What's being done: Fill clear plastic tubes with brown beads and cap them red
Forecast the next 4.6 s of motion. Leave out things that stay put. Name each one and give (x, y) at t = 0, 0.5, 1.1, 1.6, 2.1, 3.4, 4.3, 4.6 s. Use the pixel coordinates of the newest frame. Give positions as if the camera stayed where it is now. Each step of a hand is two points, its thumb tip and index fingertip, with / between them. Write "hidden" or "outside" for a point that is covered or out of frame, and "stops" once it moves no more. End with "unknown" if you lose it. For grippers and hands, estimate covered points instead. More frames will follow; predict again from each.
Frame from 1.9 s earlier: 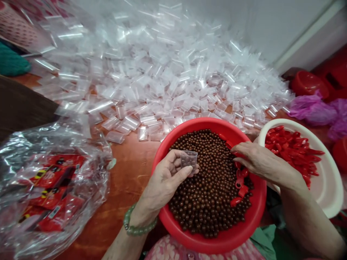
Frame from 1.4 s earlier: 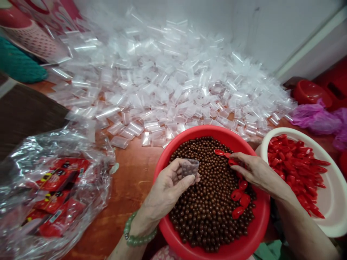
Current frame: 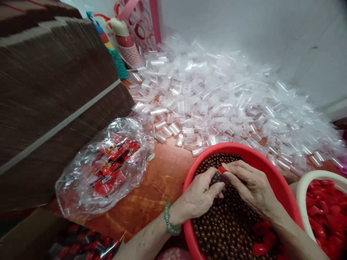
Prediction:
clear plastic tube: hidden hidden hidden hidden hidden hidden (175, 161) (195, 181)
left hand: (225, 183)/(225, 187) (221, 181)/(223, 182) (221, 166)/(222, 170) (222, 174)/(225, 170) (224, 179)/(226, 169) (97, 233)/(103, 221) (175, 162)/(181, 158) (198, 181)/(206, 168)
right hand: (227, 175)/(220, 172) (219, 188)/(214, 167) (234, 174)/(232, 157) (209, 196)/(216, 155) (214, 184)/(220, 157) (232, 170)/(231, 163) (226, 176)/(222, 167) (222, 184)/(212, 169)

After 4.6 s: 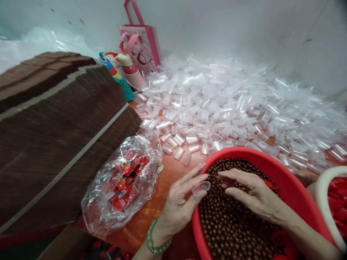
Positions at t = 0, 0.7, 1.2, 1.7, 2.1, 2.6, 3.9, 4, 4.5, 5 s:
clear plastic tube: (201, 189) (246, 223) (238, 172) (225, 186) (233, 185) (239, 177) (239, 185) (240, 186) (236, 187) (236, 187)
left hand: (204, 189)/(210, 175) (251, 248)/(233, 171) (192, 161)/(194, 156) (191, 159)/(189, 154) (191, 157)/(188, 151) (191, 157)/(187, 151) (242, 193)/(241, 169) (241, 192)/(242, 172) (240, 191)/(242, 175) (235, 190)/(237, 174)
right hand: (228, 190)/(216, 176) (266, 251)/(228, 226) (244, 172)/(236, 169) (220, 194)/(215, 183) (238, 205)/(223, 182) (239, 191)/(228, 171) (243, 199)/(230, 175) (241, 198)/(230, 177) (239, 197)/(229, 177) (237, 192)/(228, 181)

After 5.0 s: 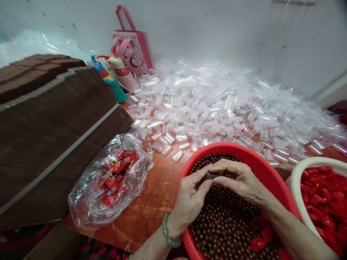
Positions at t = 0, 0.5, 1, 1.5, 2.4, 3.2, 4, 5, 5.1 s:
clear plastic tube: (213, 176) (214, 178) (214, 182) (208, 179) (209, 180) (198, 173) (204, 176) (205, 182) (204, 181)
red flip-top cap: (245, 172) (245, 172) (245, 172) (245, 172) (228, 161) (208, 177) (222, 173) (206, 171) (205, 171)
left hand: (213, 179)/(216, 165) (215, 183)/(222, 173) (218, 185)/(224, 176) (212, 180)/(214, 173) (216, 185)/(217, 179) (209, 177)/(209, 170) (214, 180)/(215, 176) (212, 184)/(215, 186) (211, 184)/(214, 183)
right hand: (213, 180)/(206, 171) (212, 176)/(212, 174) (212, 179)/(210, 173) (248, 162)/(244, 157) (234, 157)/(234, 154) (215, 182)/(204, 166) (223, 176)/(221, 173) (211, 175)/(206, 173) (208, 183)/(205, 172)

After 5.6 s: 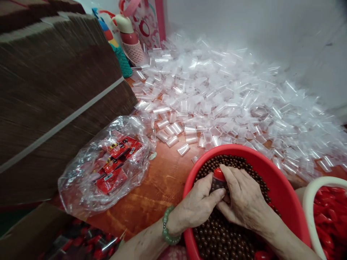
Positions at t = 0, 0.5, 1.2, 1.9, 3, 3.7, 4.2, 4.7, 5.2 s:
clear plastic tube: (219, 186) (217, 188) (216, 199) hidden hidden hidden hidden hidden hidden
red flip-top cap: (219, 174) (218, 176) (215, 185) hidden hidden hidden hidden hidden hidden
clear plastic tube: (184, 149) (184, 149) (184, 149) (184, 149) (198, 170) (222, 187) (222, 182) (228, 193) (228, 192)
handful of brown beads: hidden hidden hidden hidden (235, 181) (259, 177) (250, 174) (251, 178) (246, 172)
left hand: (227, 192)/(233, 176) (227, 189)/(232, 182) (236, 207)/(236, 197) outside/(65, 253) (204, 176)/(204, 171) (229, 192)/(232, 179) (229, 185)/(228, 180) (232, 197)/(235, 199) unknown
right hand: (219, 192)/(219, 166) (218, 193)/(216, 168) (212, 203)/(213, 178) (242, 177)/(240, 165) (223, 176)/(227, 187) (264, 157)/(248, 168) (258, 153)/(243, 163) (253, 159)/(242, 167) (248, 160)/(242, 164)

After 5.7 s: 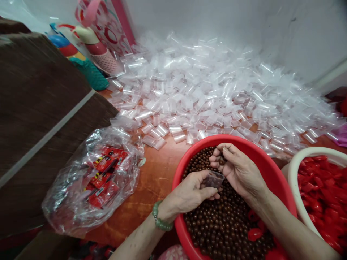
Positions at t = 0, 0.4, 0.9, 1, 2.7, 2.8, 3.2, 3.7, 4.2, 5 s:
clear plastic tube: (214, 181) (214, 183) (213, 179) (215, 181) hidden hidden (230, 189) (225, 190) (220, 188) (219, 188)
red flip-top cap: hidden hidden hidden hidden (263, 180) (261, 184) (244, 180) (231, 180) (226, 180) (223, 181)
right hand: (222, 148)/(221, 148) (216, 156)/(216, 154) (215, 155)/(215, 155) (220, 150)/(219, 149) (270, 174)/(257, 169) (267, 176)/(252, 170) (249, 184)/(239, 173) (236, 185)/(226, 174) (231, 186)/(223, 179) (220, 203)/(219, 175)

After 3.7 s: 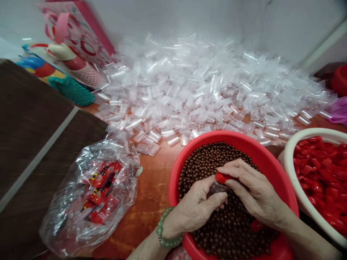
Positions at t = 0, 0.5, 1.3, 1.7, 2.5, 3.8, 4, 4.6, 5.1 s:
clear plastic tube: (217, 189) (213, 188) (212, 188) (210, 181) (219, 186) hidden hidden hidden hidden
red flip-top cap: (222, 178) (217, 179) (216, 180) (220, 174) (219, 173) hidden hidden hidden hidden
clear plastic tube: (153, 149) (153, 149) (153, 149) (153, 149) (153, 149) (153, 149) (153, 149) (160, 166) (190, 205)
clear plastic tube: (143, 148) (143, 148) (143, 148) (143, 148) (143, 148) (143, 148) (143, 148) (153, 169) (182, 207)
left hand: (230, 194)/(231, 196) (226, 191)/(224, 195) (222, 184)/(221, 198) (210, 167)/(218, 184) (224, 179)/(234, 186) (95, 256)/(101, 241) (150, 166)/(151, 159) (165, 165)/(165, 164) (186, 228)/(199, 218)
right hand: (228, 182)/(216, 173) (224, 183)/(214, 179) (215, 202)/(210, 175) (232, 181)/(230, 159) (215, 191)/(216, 165) (222, 189)/(218, 176) (221, 186)/(218, 176) (218, 189)/(210, 178) (191, 233)/(166, 201)

